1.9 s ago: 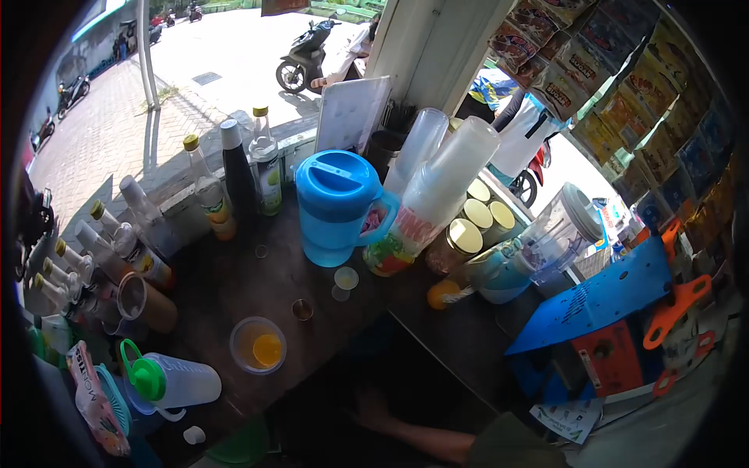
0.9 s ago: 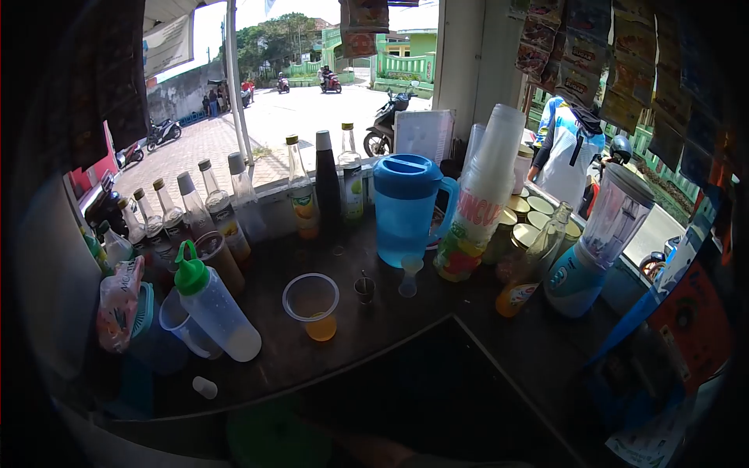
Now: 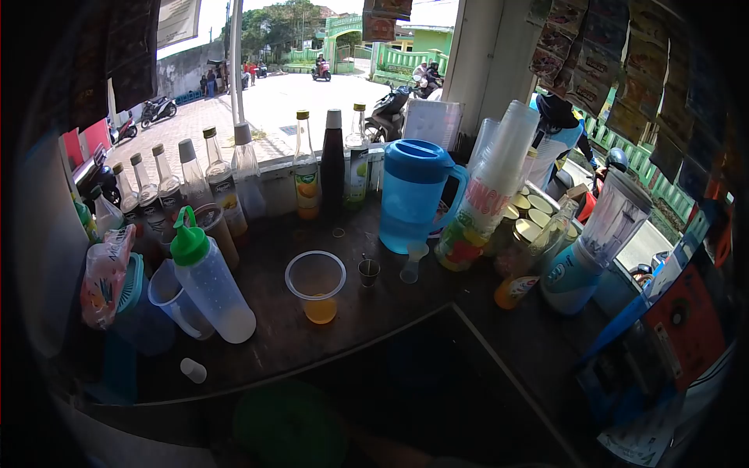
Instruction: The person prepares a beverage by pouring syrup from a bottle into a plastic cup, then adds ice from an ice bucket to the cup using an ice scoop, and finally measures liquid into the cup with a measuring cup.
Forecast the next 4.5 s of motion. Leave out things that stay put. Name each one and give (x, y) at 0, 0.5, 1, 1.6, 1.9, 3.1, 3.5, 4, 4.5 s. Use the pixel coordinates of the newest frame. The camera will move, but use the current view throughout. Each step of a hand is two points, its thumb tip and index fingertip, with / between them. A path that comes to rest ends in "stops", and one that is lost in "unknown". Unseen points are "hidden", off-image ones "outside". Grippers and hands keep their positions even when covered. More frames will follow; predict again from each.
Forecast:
green round bucket lid: (290, 426) (293, 423) (334, 388) (286, 387) (263, 389) (259, 376) stops
metal ice scoop: hidden hidden hidden (309, 436) (309, 436) hidden (329, 443) (331, 448) (304, 452)
left hand: (233, 443)/(224, 439) (231, 436)/(220, 436) (234, 443)/(219, 446) outside/(260, 467) outside unknown
right hand: (305, 398)/(315, 382) (324, 372)/(333, 363) (385, 345)/(377, 340) (290, 380)/(296, 360) (273, 389)/(272, 368) unknown

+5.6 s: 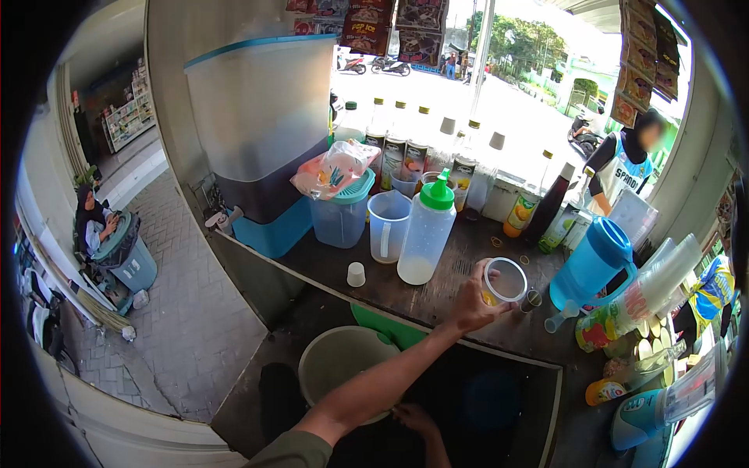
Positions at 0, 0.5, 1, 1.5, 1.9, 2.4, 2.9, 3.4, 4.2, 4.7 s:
metal ice scoop: hidden (421, 397) (383, 389) (374, 364) (351, 408) (345, 393) (347, 384) (379, 377) (382, 400) (370, 389)
clear plastic cup with orange syrup: (501, 282) (353, 344) (356, 381) (291, 356) (224, 359) (217, 371) (258, 341) (346, 369) (350, 382) (300, 369)
left hand: (517, 308)/(489, 256) (372, 371)/(354, 322) (364, 398)/(358, 362) (309, 367)/(286, 341) (240, 354)/(211, 345) (232, 363)/(202, 358) (276, 342)/(249, 325) (357, 382)/(347, 354) (357, 395)/(352, 367) (320, 378)/(302, 353)
right hand: (393, 408)/(391, 412) (454, 407)/(454, 413) (420, 396)/(425, 404) (397, 379)/(402, 384) (351, 406)/(361, 401) (355, 394)/(357, 392) (372, 385)/(372, 389) (406, 392)/(409, 401) (409, 412)/(410, 420) (385, 401)/(389, 403)

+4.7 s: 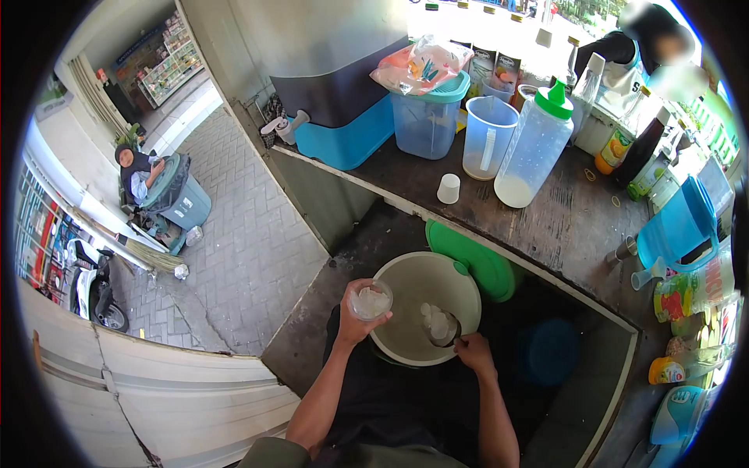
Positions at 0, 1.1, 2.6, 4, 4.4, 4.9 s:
metal ice scoop: (441, 326) (416, 340) (420, 307) (430, 323) hidden hidden
clear plastic cup with orange syrup: (370, 301) (386, 325) (385, 324) (393, 315) (563, 266) (609, 229)
left hand: (393, 313)/(374, 282) (387, 348)/(399, 314) (393, 344)/(399, 313) (410, 334)/(391, 288) (578, 292)/(580, 184) (627, 249)/(620, 188)
right hand: (456, 341)/(458, 344) (456, 336)/(456, 330) (448, 320)/(450, 334) (433, 328)/(434, 325) (457, 344)/(464, 324) (557, 394)/(551, 381)

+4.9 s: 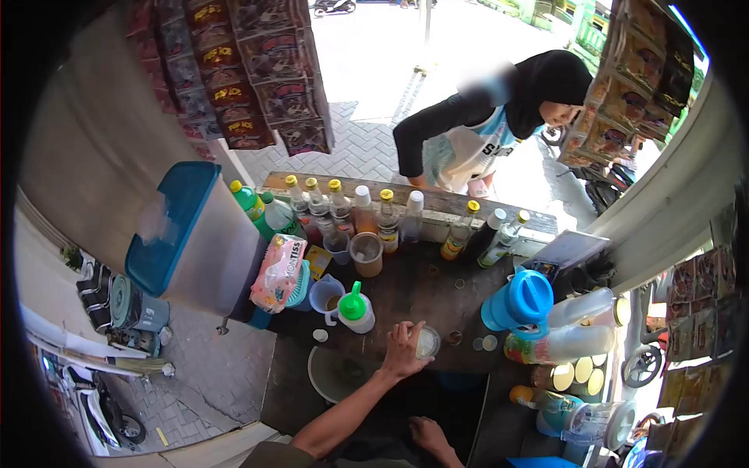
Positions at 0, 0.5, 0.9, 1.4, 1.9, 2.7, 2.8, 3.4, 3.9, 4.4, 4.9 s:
pink Montiss tissue pack: (279, 273) (279, 273) (279, 273) (284, 281) (166, 252) (161, 228) stops
teal ribbed container lid: (300, 284) (300, 284) (300, 284) (300, 284) (300, 284) (300, 284) (300, 284) (283, 288) (283, 302) (271, 302) (465, 431)
translucent blue square container: (300, 300) (300, 300) (300, 300) (300, 300) (300, 300) hidden hidden hidden (306, 315) (294, 318) (271, 320)
left hand: (432, 359)/(424, 322) (263, 321)/(271, 323) (245, 299)/(260, 302) (263, 299)/(266, 297) (124, 287)/(123, 264) (124, 301)/(100, 274) (143, 303)/(116, 280) (264, 367)/(260, 359) (292, 332)/(277, 313) (287, 323)/(263, 304) (285, 332)/(267, 314)
right hand: (410, 427)/(409, 419) (383, 413)/(387, 411) (360, 408)/(365, 407) (367, 406)/(369, 400) (322, 372)/(321, 366) (275, 306)/(276, 298) (268, 308)/(273, 301) (278, 319)/(280, 313) (274, 327)/(270, 309) (256, 320)/(259, 307) (474, 454)/(467, 450)

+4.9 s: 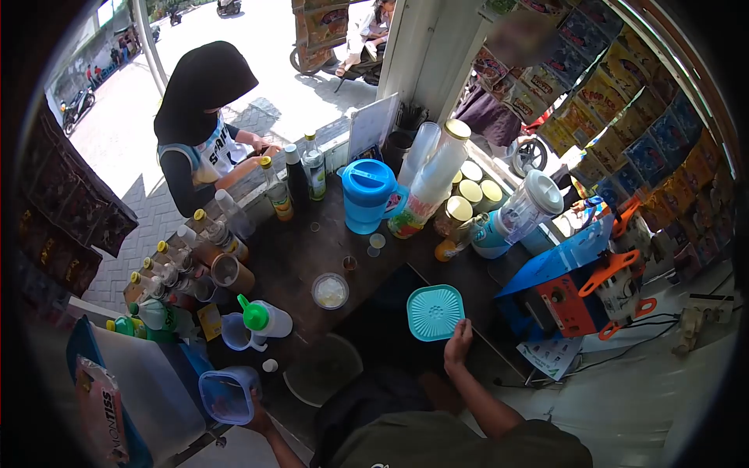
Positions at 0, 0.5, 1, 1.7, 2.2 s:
teal ribbed container lid: (435, 312) (470, 291) stops
translucent blue square container: (229, 394) (260, 422) (269, 410) (316, 360) (336, 334)
small spoon: hidden (264, 418) (277, 384) (325, 349) (346, 336)
left hand: (250, 393)/(226, 395) (293, 432)/(243, 429) (291, 411)/(240, 408) (343, 370)/(286, 363) (357, 347)/(303, 341)
right hand: (464, 319)/(455, 322) (467, 300)/(462, 304) (291, 382)/(272, 372) (332, 345)/(328, 340) (361, 310)/(361, 310)

